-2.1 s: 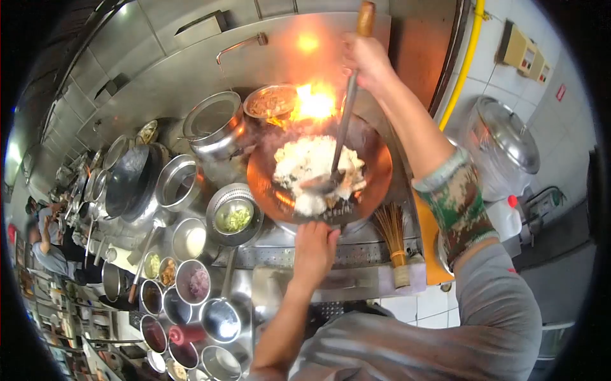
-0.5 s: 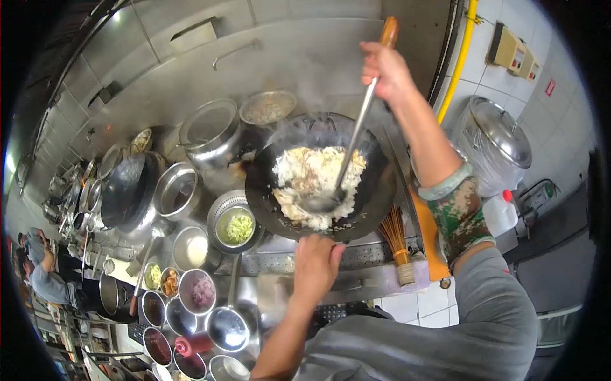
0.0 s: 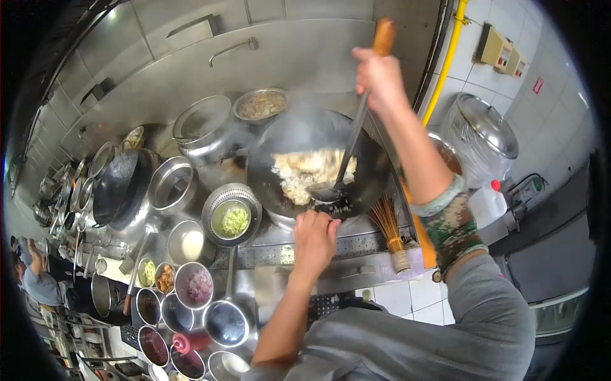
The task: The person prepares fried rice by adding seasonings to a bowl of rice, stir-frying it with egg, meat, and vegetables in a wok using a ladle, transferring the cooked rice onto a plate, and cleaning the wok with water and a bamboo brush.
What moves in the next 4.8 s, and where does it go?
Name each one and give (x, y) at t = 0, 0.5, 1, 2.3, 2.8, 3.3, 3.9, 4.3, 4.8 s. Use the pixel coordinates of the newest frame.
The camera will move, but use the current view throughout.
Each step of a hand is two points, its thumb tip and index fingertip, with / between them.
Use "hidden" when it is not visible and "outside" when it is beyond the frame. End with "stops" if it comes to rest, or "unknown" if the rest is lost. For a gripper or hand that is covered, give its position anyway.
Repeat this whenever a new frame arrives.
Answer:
black wok: (318, 166) (314, 162) (313, 161) (313, 161) (313, 161) (313, 161) (315, 160) (322, 166) (317, 179)
long metal ladle with wooden handle: (357, 124) (368, 111) (331, 92) (358, 108) hidden hidden (346, 107) (356, 113) (359, 112)
small steel bowl: (230, 219) (230, 219) (231, 220) (234, 175) outside hidden hidden hidden hidden
left hand: (337, 230)/(330, 228) (324, 218)/(320, 215) (221, 233)/(217, 237) (240, 204)/(242, 211) outside unknown
right hand: (357, 53)/(366, 66) (373, 52)/(387, 70) (329, 44)/(339, 54) (356, 54)/(365, 68) (366, 82)/(369, 94) unknown

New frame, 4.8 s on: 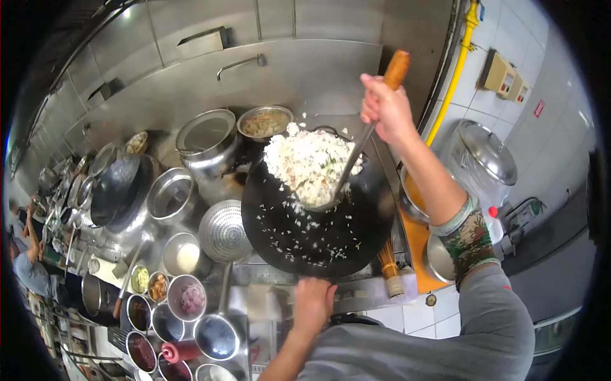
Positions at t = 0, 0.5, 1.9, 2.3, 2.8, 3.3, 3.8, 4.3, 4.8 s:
black wok: (317, 204) (308, 176) (317, 188) (317, 186) (313, 182) (305, 189) stops
long metal ladle with wooden handle: (363, 141) (350, 129) (359, 137) (345, 140) (354, 137) (360, 131) (352, 137) (345, 144) (337, 151)
left hand: (332, 279)/(327, 276) (328, 327)/(328, 320) (335, 257)/(330, 257) (335, 257)/(329, 255) (333, 244)/(326, 233) (264, 354)/(244, 346) unknown
right hand: (364, 74)/(377, 91) (353, 73)/(366, 90) (358, 76)/(368, 87) (339, 83)/(352, 95) (355, 84)/(367, 99) (351, 73)/(365, 86) (289, 149)/(292, 149) (345, 138)/(350, 143) (322, 89)/(335, 103)

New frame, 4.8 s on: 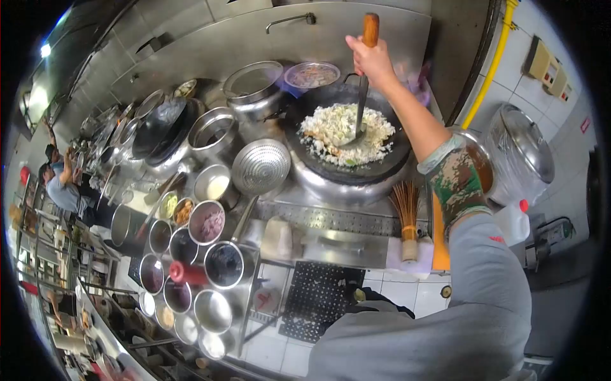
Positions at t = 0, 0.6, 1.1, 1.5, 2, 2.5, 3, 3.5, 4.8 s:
long metal ladle with wooden handle: (363, 90) (391, 91) (379, 86) (395, 81) (369, 66) (370, 73) (390, 75) (413, 99) (394, 124)
red squeeze bottle: (187, 273) (187, 273) (187, 273) (187, 273) (187, 273) (186, 275) (158, 264) (296, 146) (169, 230)
left hand: (160, 338)/(131, 327) (363, 191)/(355, 187) (349, 208)/(342, 205) (348, 183)/(342, 176) (192, 272)/(165, 289) (196, 264)/(176, 275) (171, 256)/(144, 256) (312, 149)/(302, 127) (183, 220)/(164, 207)
right hand: (349, 34)/(362, 47) (390, 27)/(402, 37) (380, 33)/(393, 47) (401, 33)/(410, 49) (364, 23)/(376, 35) (366, 31)/(376, 40) (401, 29)/(411, 41) (426, 60)/(437, 81) (419, 61)/(417, 67)

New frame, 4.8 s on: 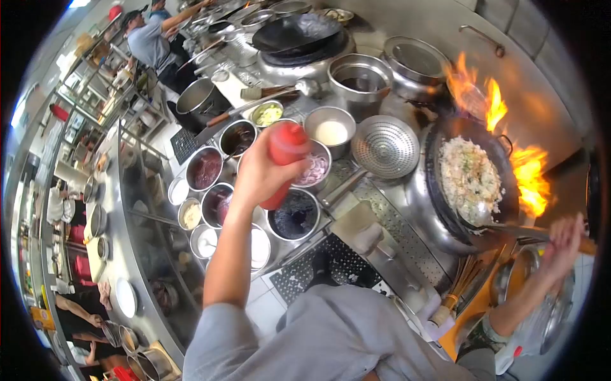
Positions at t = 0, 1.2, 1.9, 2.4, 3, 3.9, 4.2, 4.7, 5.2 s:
black wok: (473, 177) (470, 192) (475, 184) (478, 186) (480, 197) (483, 187) (483, 192) (481, 192) (484, 187)
long metal ladle with wooden handle: (527, 232) (549, 201) (563, 205) (537, 179) (547, 215) (537, 190) (544, 203) (543, 199) (542, 196)
red squeeze bottle: (283, 162) (252, 203) stops
left hand: (309, 164)/(290, 130) (440, 265)/(437, 259) (459, 233)/(456, 226) (461, 244)/(460, 237) (462, 258)/(461, 251) (462, 241)/(467, 229) (462, 251)/(459, 246) (439, 251)/(439, 247) (460, 236)/(461, 229)
right hand: (575, 213)/(571, 216) (584, 169)/(583, 187) unknown

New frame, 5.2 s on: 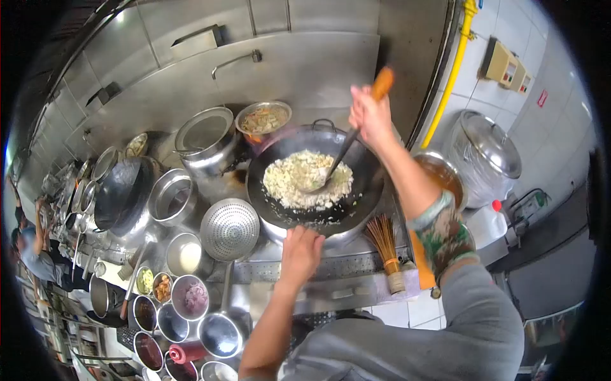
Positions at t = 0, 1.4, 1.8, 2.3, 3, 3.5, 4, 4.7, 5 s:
black wok: (315, 180) (314, 183) (320, 179) (318, 192) (312, 186) (321, 182) (318, 207) (310, 186) (316, 182)
long metal ladle with wooden handle: (348, 140) (370, 128) (346, 136) (351, 147) (368, 131) (344, 139) (363, 144) (359, 139) (348, 134)
left hand: (322, 243)/(318, 238) (324, 241)/(319, 240) (321, 241)/(316, 232) (329, 273)/(324, 273) (323, 244)/(317, 242) (327, 246)/(319, 235) (330, 278)/(324, 275) (324, 240)/(318, 237) (320, 245)/(312, 231)
right hand: (357, 85)/(370, 99) (382, 64)/(395, 86) (358, 88)/(368, 102) (354, 74)/(365, 87) (377, 62)/(390, 80) (356, 82)/(367, 93) (366, 76)/(379, 90) (365, 87)/(376, 103) (360, 81)/(370, 96)

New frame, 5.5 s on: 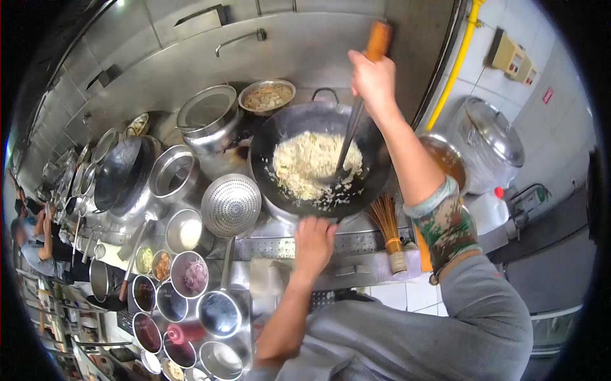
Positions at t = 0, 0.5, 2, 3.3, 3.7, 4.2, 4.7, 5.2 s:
long metal ladle with wooden handle: (354, 116) (357, 109) (346, 124) (357, 124) (345, 129) (356, 124) (368, 102) (363, 196)
folded grey cloth: (266, 276) (266, 276) (266, 276) (266, 276) (266, 276) (266, 276) (266, 276) (273, 260)
left hand: (334, 234)/(327, 236) (329, 250)/(323, 245) (334, 233)/(328, 230) (332, 237)/(325, 235) (328, 229)/(323, 226) (320, 221)/(313, 209) (288, 278)/(270, 271) (276, 252)/(276, 236)
right hand: (357, 49)/(364, 60) (356, 52)/(368, 64) (347, 61)/(357, 71) (365, 56)/(373, 67) (346, 62)/(356, 74) (370, 68)/(380, 80) (364, 51)/(376, 64) (391, 195)/(370, 190)

